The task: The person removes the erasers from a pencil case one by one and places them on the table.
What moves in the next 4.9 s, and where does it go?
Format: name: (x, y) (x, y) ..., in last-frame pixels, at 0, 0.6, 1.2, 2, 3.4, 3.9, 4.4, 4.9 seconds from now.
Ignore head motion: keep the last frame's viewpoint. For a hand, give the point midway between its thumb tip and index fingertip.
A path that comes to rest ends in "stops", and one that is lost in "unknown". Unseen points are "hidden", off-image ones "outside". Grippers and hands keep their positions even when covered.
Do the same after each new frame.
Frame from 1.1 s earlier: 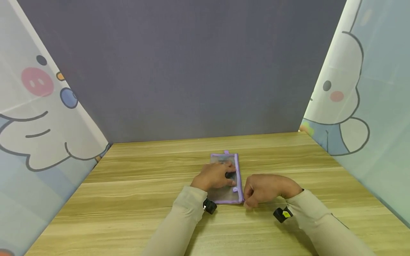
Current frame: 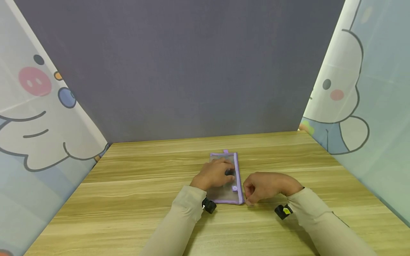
left hand: (236, 175) (236, 174) (240, 174) (247, 179) (233, 173) (231, 169) (228, 165) (223, 164)
right hand: (252, 206) (248, 194) (248, 187) (250, 182) (240, 184) stops

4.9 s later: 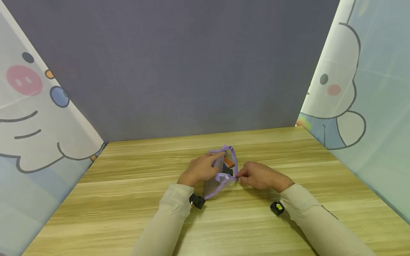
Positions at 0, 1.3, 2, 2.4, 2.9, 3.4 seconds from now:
left hand: (221, 161) (220, 163) (212, 163) (217, 169) (217, 174) (217, 175)

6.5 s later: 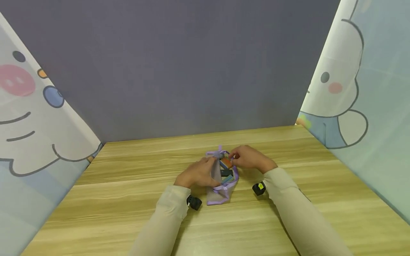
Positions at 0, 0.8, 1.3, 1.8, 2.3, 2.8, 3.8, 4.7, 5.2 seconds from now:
orange and green eraser: (227, 163) (227, 163) (228, 163) (229, 164) (234, 164) (233, 164) stops
right hand: (230, 162) (229, 162) (230, 167) (230, 166) (233, 168) (233, 170) (234, 170) (235, 166) (236, 166)

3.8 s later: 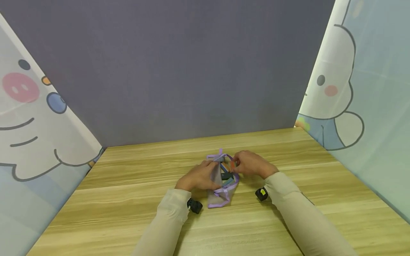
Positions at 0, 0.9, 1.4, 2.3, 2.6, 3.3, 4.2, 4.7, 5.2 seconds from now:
orange and green eraser: (233, 166) (235, 167) (235, 167) (237, 167) (237, 167) (237, 163) (242, 163) (247, 162) (249, 163)
right hand: (233, 172) (233, 168) (234, 168) (236, 172) (235, 171) (235, 169) (242, 166) (246, 166) (249, 166)

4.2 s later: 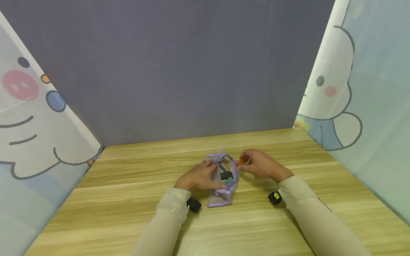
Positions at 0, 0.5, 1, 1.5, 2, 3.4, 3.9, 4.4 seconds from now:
orange and green eraser: (241, 162) (245, 162) (247, 162) (249, 161) (253, 159) (260, 157) (263, 159) (264, 159)
right hand: (240, 166) (244, 165) (248, 165) (249, 164) (254, 162) (260, 160) (263, 161) (266, 161)

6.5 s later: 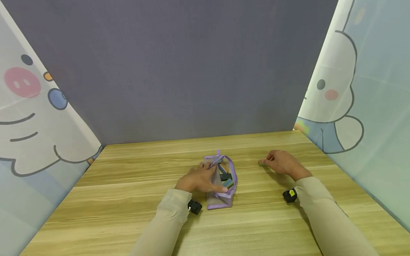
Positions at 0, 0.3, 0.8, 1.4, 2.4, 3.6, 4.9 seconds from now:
right hand: (266, 164) (267, 163) (269, 160) (267, 160) (248, 165) (233, 177) (229, 184)

